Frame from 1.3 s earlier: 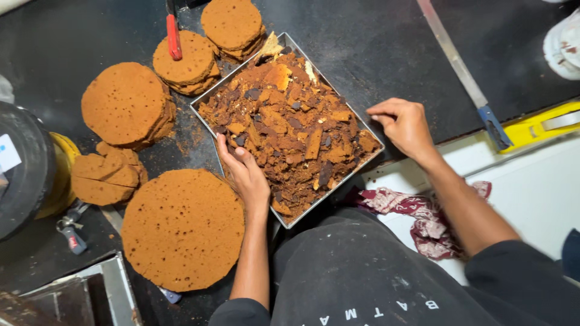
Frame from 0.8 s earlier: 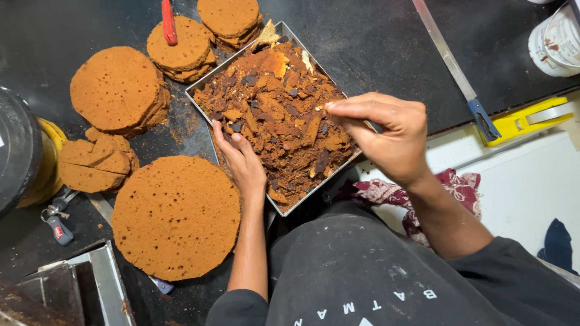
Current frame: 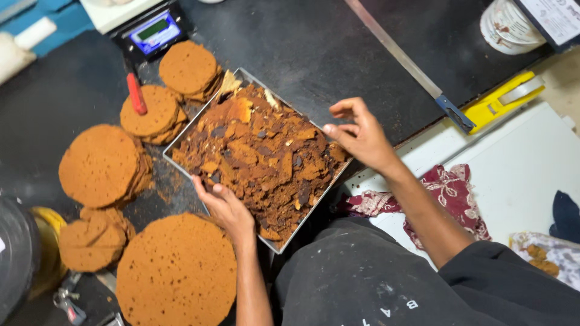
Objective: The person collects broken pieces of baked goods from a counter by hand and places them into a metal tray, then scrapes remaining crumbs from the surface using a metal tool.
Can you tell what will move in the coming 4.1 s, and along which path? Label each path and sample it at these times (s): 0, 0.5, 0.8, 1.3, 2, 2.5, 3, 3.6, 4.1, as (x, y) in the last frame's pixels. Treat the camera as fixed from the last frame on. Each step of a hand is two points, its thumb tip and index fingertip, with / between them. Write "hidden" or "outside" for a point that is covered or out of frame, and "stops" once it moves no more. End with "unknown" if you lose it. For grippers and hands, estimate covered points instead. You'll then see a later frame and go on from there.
square metal tray of cake scraps: (260, 159) (256, 153) (259, 160) (269, 161) (451, 127) outside (579, 136) (567, 130) (513, 109)
left hand: (216, 185)/(193, 178) (223, 192)/(211, 191) (225, 185)/(219, 193) (214, 173)/(228, 178) (368, 104)/(361, 109) (410, 106)/(379, 85) (327, 116)/(305, 106) (318, 111)/(298, 103) (272, 130)/(250, 126)
right hand: (324, 128)/(332, 108) (349, 119)/(346, 108) (322, 127)/(327, 127) (317, 112)/(330, 126) (502, 174)/(498, 164) outside outside outside (551, 85)/(558, 79)

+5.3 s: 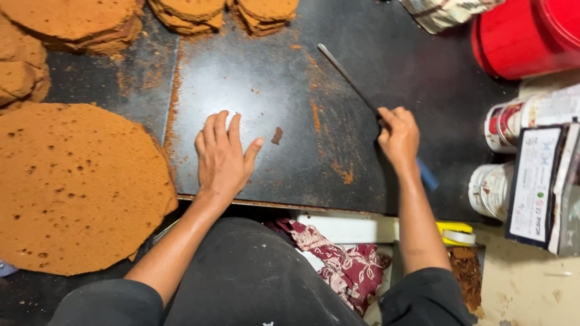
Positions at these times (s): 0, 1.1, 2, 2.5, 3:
long knife with blue handle: (376, 113) (367, 165) (333, 156) (340, 154) (341, 157)
left hand: (260, 140)/(234, 115) (269, 144)/(239, 118) (267, 145)/(242, 125) (278, 146)/(277, 140) (277, 152)/(273, 144)
right hand: (388, 124)/(382, 109) (385, 173)/(377, 157) (338, 173)/(341, 161) (347, 164)/(348, 152) (347, 165)/(346, 152)

